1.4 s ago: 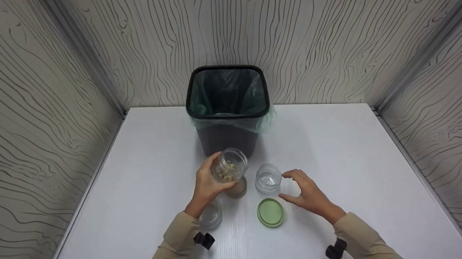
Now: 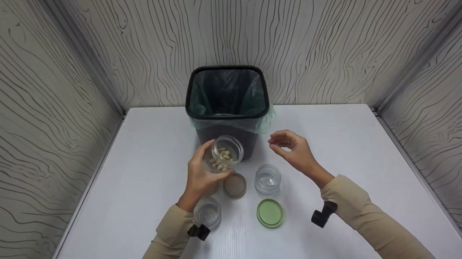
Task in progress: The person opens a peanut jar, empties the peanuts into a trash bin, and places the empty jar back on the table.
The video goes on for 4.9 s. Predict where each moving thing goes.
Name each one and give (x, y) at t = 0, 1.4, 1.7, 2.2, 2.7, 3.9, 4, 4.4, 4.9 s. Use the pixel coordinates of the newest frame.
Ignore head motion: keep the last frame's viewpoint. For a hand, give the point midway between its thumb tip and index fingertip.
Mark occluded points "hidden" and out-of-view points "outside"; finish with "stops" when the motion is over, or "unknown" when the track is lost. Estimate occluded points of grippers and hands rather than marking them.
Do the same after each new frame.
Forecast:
clear plastic peanut jar: (224, 155) (200, 135) (198, 131) (196, 123) (189, 113) (182, 95) (182, 94) (182, 91) (185, 91)
left hand: (229, 161) (206, 142) (203, 139) (202, 131) (196, 121) (188, 103) (188, 101) (186, 98) (187, 96)
right hand: (276, 149) (271, 120) (269, 117) stops

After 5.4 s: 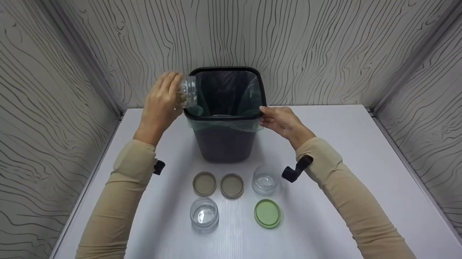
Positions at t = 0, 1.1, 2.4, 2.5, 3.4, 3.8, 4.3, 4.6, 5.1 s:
clear plastic peanut jar: (184, 92) (184, 91) (186, 92) (187, 91) (192, 93) (191, 91) (193, 91) (195, 94) (197, 93)
left hand: (184, 93) (183, 88) (188, 92) (188, 90) (192, 91) (191, 89) (193, 89) (195, 91) (196, 92)

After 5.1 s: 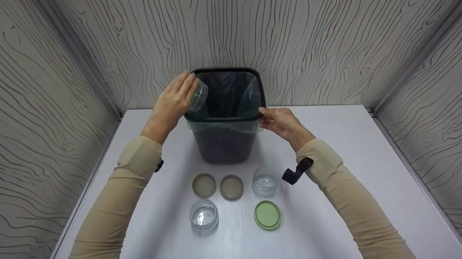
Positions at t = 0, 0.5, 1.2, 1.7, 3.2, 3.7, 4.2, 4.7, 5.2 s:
clear plastic peanut jar: (196, 94) (199, 97) (197, 95) (198, 95) (194, 93) (192, 95) (192, 100) (193, 105) (196, 111)
left hand: (195, 94) (198, 96) (203, 99) (202, 100) (190, 90) (190, 99) (193, 106) (195, 111) (197, 118)

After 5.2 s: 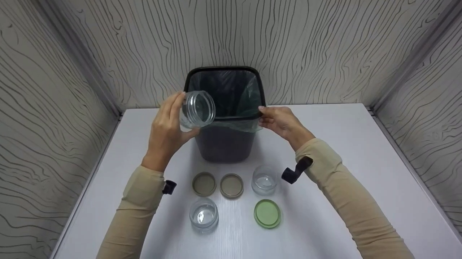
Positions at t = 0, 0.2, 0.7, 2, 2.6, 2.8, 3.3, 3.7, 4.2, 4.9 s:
clear plastic peanut jar: (196, 110) (196, 110) (198, 116) (204, 131) (207, 140) (209, 143) (208, 147) (208, 153) (209, 156) (218, 163)
left hand: (197, 116) (197, 117) (199, 122) (206, 136) (210, 146) (212, 149) (212, 153) (211, 157) (215, 162) (223, 169)

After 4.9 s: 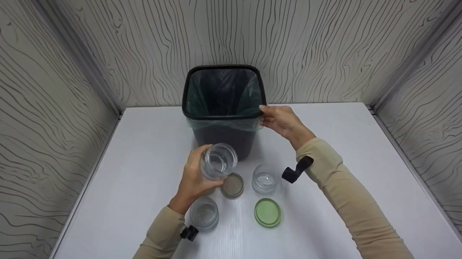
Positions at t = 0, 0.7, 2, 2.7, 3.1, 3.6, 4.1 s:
clear plastic peanut jar: (218, 162) (224, 173) (233, 188) (237, 195) (239, 202) (241, 203) (242, 207)
left hand: (224, 168) (230, 179) (239, 195) (243, 202) (244, 209) (243, 210) (245, 213)

